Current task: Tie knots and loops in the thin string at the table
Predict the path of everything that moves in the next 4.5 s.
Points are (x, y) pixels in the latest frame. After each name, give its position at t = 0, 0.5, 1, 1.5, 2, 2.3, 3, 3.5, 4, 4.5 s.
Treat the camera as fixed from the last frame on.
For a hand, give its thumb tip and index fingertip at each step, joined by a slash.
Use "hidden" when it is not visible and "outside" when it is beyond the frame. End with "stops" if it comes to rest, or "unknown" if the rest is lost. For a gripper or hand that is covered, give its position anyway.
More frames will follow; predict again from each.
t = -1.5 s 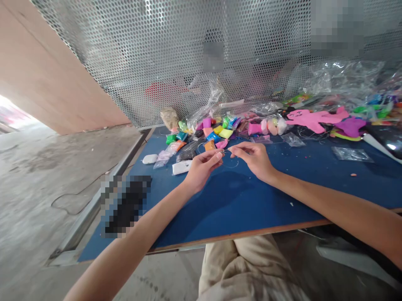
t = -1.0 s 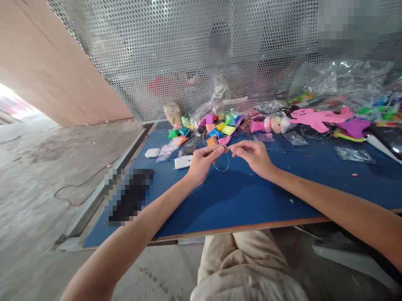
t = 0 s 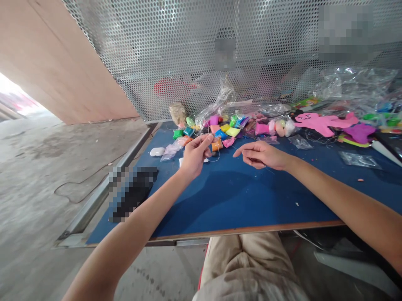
thin white string: (215, 146) (224, 152) (229, 152) (230, 153) (232, 154) (231, 154) (230, 155) (229, 154) (232, 151) (231, 147)
left hand: (213, 137)/(215, 138) (212, 141)/(208, 143) (213, 140)/(210, 143) (217, 142)/(215, 145) (218, 142)/(215, 144) (219, 141)/(215, 144) (220, 143)/(219, 146) (220, 142)/(218, 143) (225, 146)/(223, 145) (214, 139)/(218, 137)
right hand: (243, 155)/(235, 157) (250, 143)/(249, 144) (247, 140)/(246, 145) (239, 150)/(234, 147) (248, 145)/(241, 150) (246, 147)/(242, 150) (244, 140)/(239, 142) (240, 145)/(236, 147) (237, 149)/(232, 152) (243, 144)/(242, 149)

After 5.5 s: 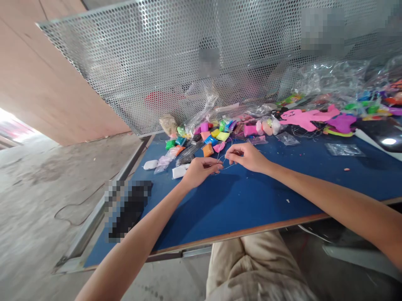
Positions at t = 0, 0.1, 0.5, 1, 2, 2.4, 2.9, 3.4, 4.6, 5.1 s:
thin white string: (225, 161) (225, 161) (225, 162) (225, 161) (226, 160) (224, 158) (223, 156) (221, 155) (229, 176) (233, 177)
left hand: (222, 166)/(223, 165) (223, 167)/(223, 166) (223, 167)/(224, 167) (223, 167)/(224, 167) (222, 167)/(223, 162) (214, 158)/(215, 154) (220, 161)/(222, 160) (220, 158)/(222, 156) (233, 190)/(240, 181) (232, 194)/(238, 187)
right hand: (227, 156)/(227, 160) (226, 156)/(227, 160) (227, 156)/(226, 160) (227, 154)/(225, 158) (230, 149)/(227, 153) (233, 144)/(228, 146) (229, 150)/(223, 151) (226, 154)/(221, 152) (229, 163)/(230, 168) (230, 164)/(231, 170)

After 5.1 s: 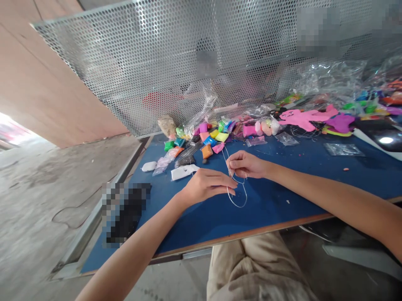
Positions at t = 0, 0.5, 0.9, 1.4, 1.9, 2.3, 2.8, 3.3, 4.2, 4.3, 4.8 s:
thin white string: (232, 179) (232, 182) (222, 173) (222, 161) (227, 162) (226, 162) (226, 163) (224, 163) (224, 161) (224, 162) (225, 166)
left hand: (232, 196)/(238, 189) (233, 192)/(234, 189) (231, 181)/(229, 177) (209, 162)/(210, 158) (222, 170)/(226, 169) (221, 168)/(223, 167) (223, 173)/(224, 169) (218, 161)/(220, 163) (219, 168)/(223, 165) (219, 168)/(223, 167) (222, 170)/(224, 169)
right hand: (229, 166)/(231, 171) (229, 166)/(229, 171) (228, 162)/(227, 166) (231, 149)/(226, 151) (227, 152)/(224, 154) (227, 153)/(225, 156) (228, 153)/(224, 156) (228, 153)/(226, 156) (228, 152)/(226, 157) (228, 153)/(226, 157) (227, 154)/(226, 160)

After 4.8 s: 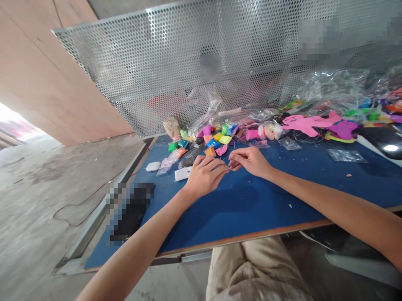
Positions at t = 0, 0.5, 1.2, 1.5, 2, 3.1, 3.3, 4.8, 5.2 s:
thin white string: (229, 168) (222, 174) (219, 182) (221, 183) (220, 181) (217, 182) (217, 182) (220, 190) (220, 191)
left hand: (225, 172)/(228, 171) (221, 162)/(220, 164) (224, 170)/(224, 157) (222, 174)/(225, 161) (226, 171)/(219, 169) (226, 167)/(220, 160) (225, 166)/(219, 159) (218, 170)/(225, 162) (221, 168)/(222, 166)
right hand: (232, 156)/(230, 162) (229, 162)/(227, 169) (229, 168)/(227, 173) (230, 168)/(225, 172) (231, 169)/(224, 173) (226, 170)/(227, 178) (227, 170)/(228, 178) (228, 173)/(228, 180) (228, 176)/(227, 182)

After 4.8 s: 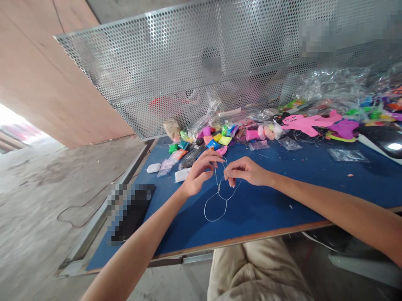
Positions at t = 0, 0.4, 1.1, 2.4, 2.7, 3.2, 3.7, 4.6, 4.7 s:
thin white string: (220, 191) (219, 193) (221, 194) (222, 170) (219, 171) (219, 165) (221, 166) (222, 158) (223, 159)
left hand: (218, 172)/(225, 163) (221, 169)/(222, 167) (216, 171)/(221, 171) (220, 166)/(221, 165) (218, 164)/(219, 166) (215, 161)/(213, 152) (218, 166)/(220, 159) (215, 161)/(215, 146) (221, 164)/(218, 148)
right hand: (228, 174)/(227, 181) (227, 177)/(226, 183) (228, 178)/(227, 184) (229, 163)/(226, 164) (229, 165)/(228, 167) (228, 163)/(228, 166) (228, 163)/(228, 165) (231, 155)/(230, 159) (228, 159)/(227, 161)

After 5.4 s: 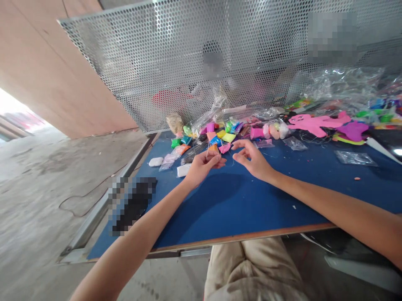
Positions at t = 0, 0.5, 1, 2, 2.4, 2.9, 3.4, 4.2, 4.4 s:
thin white string: (221, 155) (231, 165) (231, 169) (230, 161) (229, 159) stops
left hand: (221, 157)/(221, 158) (232, 166)/(230, 167) (235, 170)/(232, 172) (233, 165)/(230, 165) (226, 160)/(225, 158) (222, 161)/(225, 158) (225, 161)/(226, 159) stops
right hand: (233, 158)/(233, 147) (231, 161)/(225, 149) (229, 163)/(224, 148) (234, 161)/(229, 161) (237, 161)/(234, 161) (236, 153)/(234, 153) (228, 166)/(227, 164) (234, 158)/(232, 160) (234, 159)/(231, 161)

